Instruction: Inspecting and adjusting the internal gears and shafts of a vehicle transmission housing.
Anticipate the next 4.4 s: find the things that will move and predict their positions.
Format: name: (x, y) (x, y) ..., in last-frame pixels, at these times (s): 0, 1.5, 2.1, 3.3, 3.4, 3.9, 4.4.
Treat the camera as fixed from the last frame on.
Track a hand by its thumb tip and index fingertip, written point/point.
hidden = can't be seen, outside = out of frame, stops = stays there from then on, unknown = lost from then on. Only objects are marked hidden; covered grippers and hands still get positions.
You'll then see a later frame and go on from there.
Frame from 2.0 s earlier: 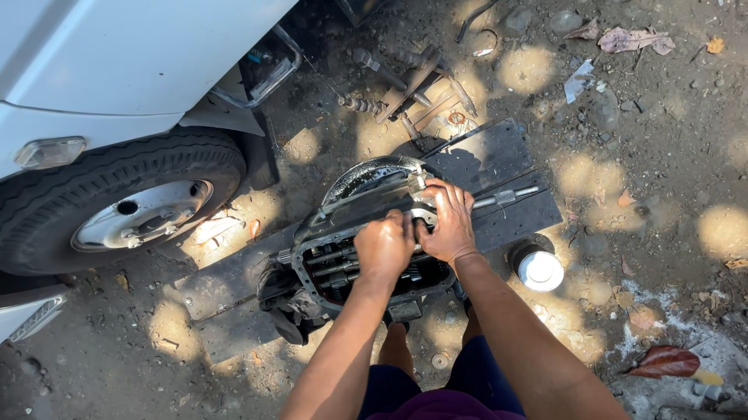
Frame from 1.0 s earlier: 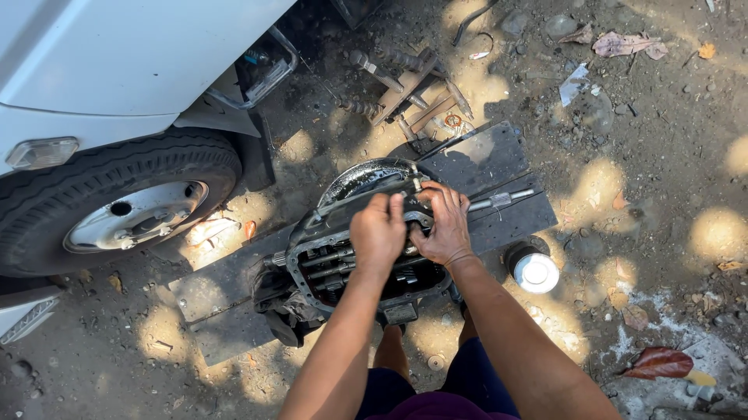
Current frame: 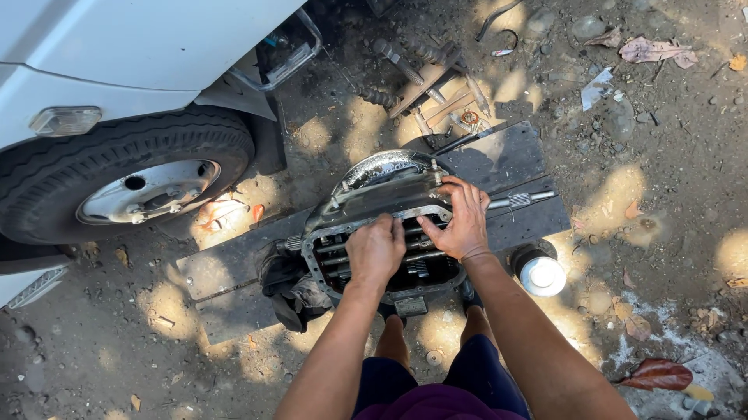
left hand: (400, 222)/(392, 233) (422, 213)/(414, 225) (424, 212)/(413, 224) (358, 226)/(354, 237) (362, 227)/(356, 239) (399, 214)/(392, 225) (390, 218)/(382, 230)

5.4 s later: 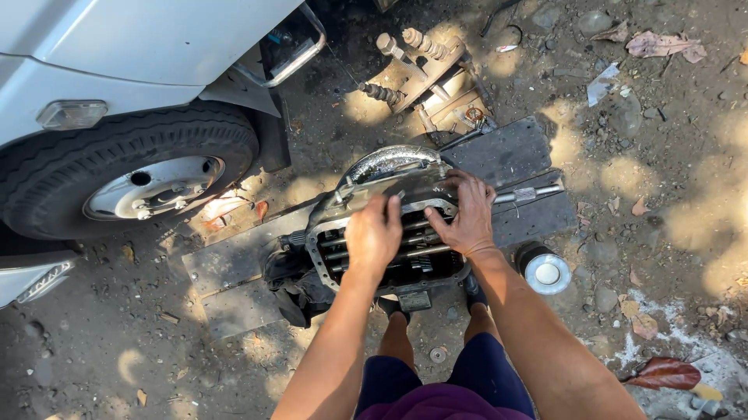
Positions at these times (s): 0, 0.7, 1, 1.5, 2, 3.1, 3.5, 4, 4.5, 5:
small dark abrasive block: (396, 197) (395, 205) (375, 210) (376, 206) (377, 201) (388, 203) (384, 203) (379, 205) (375, 213) (388, 208)
left hand: (399, 200)/(395, 211) (409, 213)/(402, 224) (382, 219)/(376, 231) (385, 218)/(379, 226) (382, 217)/(376, 225) (391, 217)/(386, 225) (389, 217)/(386, 225) (386, 217)/(382, 223) (384, 223)/(377, 230) (395, 223)/(389, 229)

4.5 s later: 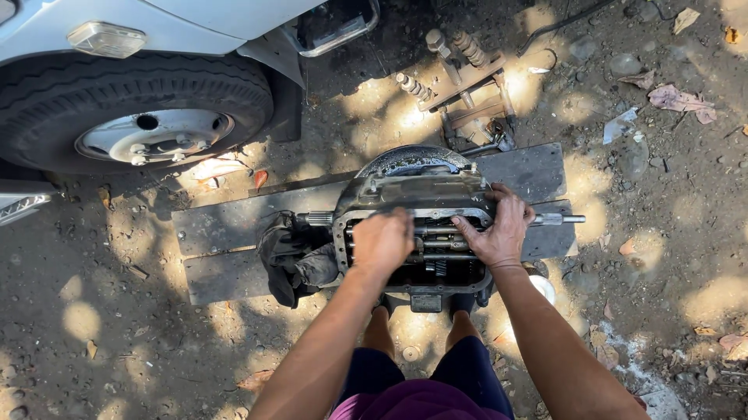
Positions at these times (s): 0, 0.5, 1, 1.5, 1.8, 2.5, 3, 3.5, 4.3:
small dark abrasive block: (401, 211) (415, 208) (412, 209) (409, 210) (403, 208) (404, 208) (404, 208) (279, 242) (277, 264)
left hand: (409, 223)/(399, 228) (420, 226)/(411, 230) (408, 222)/(400, 229) (413, 223)/(405, 230) (409, 218)/(401, 226) (379, 210)/(373, 221) (416, 218)/(404, 226) (293, 241)/(288, 255) (278, 260)/(274, 272)
right hand: (450, 218)/(486, 197) (449, 219)/(485, 197) (450, 217)/(487, 196) (451, 217)/(486, 197) (450, 217)/(485, 196) (450, 217)/(487, 196) (449, 216)/(486, 193) (486, 202)/(487, 192) (501, 207)/(503, 194)

